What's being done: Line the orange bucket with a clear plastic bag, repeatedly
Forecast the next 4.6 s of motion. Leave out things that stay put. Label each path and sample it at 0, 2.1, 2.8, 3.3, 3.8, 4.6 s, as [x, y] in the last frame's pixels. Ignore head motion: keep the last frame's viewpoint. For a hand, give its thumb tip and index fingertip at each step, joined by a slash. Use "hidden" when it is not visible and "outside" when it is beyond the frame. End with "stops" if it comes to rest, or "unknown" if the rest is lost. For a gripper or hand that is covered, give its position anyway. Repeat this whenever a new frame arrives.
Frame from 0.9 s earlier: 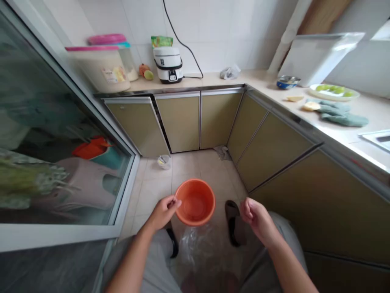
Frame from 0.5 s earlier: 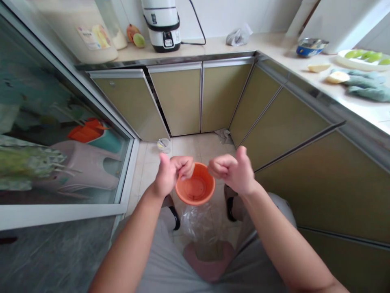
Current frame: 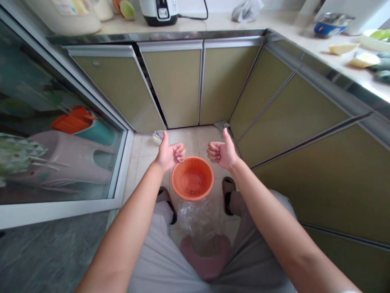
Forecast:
clear plastic bag: [201, 221] [205, 229] [209, 204] [208, 197] hidden [197, 156]
left hand: [162, 130]/[176, 151] [201, 213]/[186, 220] [167, 195]/[169, 181] [168, 167]/[164, 168] unknown

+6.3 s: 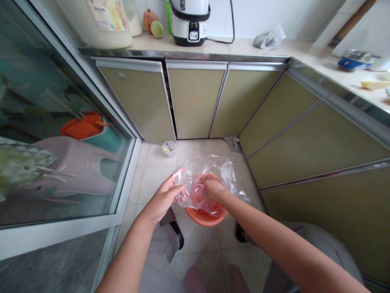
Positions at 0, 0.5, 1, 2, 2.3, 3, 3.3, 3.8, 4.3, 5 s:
clear plastic bag: [208, 183] [202, 181] [197, 188] [208, 198] [206, 196] stops
left hand: [186, 185]/[183, 169] [187, 185]/[187, 173] [180, 196]/[179, 195] [181, 202]/[178, 203] [182, 200]/[180, 193] [185, 183]/[184, 188] [183, 176]/[181, 185] [189, 181]/[188, 184] unknown

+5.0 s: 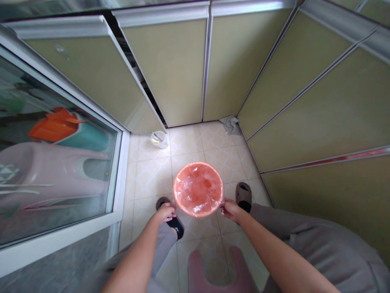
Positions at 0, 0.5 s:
left hand: [179, 211]/[176, 207] [168, 193]/[167, 187]
right hand: [218, 204]/[219, 202] [234, 193]/[232, 190]

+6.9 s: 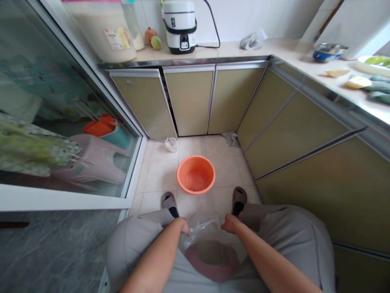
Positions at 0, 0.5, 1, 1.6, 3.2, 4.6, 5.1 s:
clear plastic bag: [210, 242] [210, 234] [210, 234] [210, 234] [212, 213] outside [191, 154]
right hand: [225, 230]/[225, 227] [222, 184]/[228, 196] [227, 125]/[222, 143] [219, 163]/[222, 172] [239, 204]/[235, 199] unknown

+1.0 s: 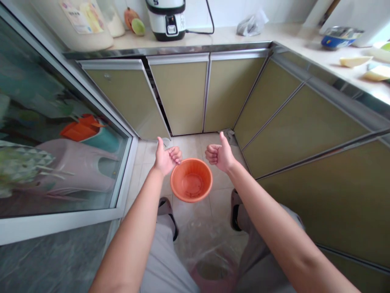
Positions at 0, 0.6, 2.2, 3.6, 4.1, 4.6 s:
clear plastic bag: [207, 248] [207, 248] [210, 228] hidden [182, 164] [185, 152]
left hand: [155, 132]/[170, 152] [196, 181]/[191, 189] [182, 215]/[169, 221] [164, 126]/[173, 134] [151, 159]/[155, 161] [112, 126]/[122, 121]
right hand: [225, 127]/[219, 149] [217, 170]/[220, 178] [240, 213]/[235, 207] unknown

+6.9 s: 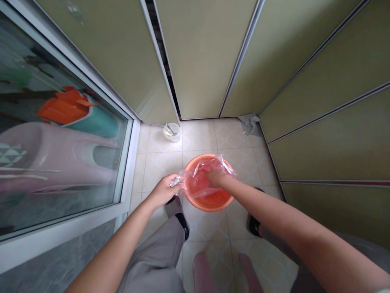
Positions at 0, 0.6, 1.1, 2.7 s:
clear plastic bag: [204, 179] [208, 190] [207, 186] [206, 185]
left hand: [186, 185]/[186, 181] [181, 197]/[178, 198] [177, 180]/[177, 183] [188, 164]/[186, 168]
right hand: [211, 186]/[206, 174] [243, 213]/[232, 209] unknown

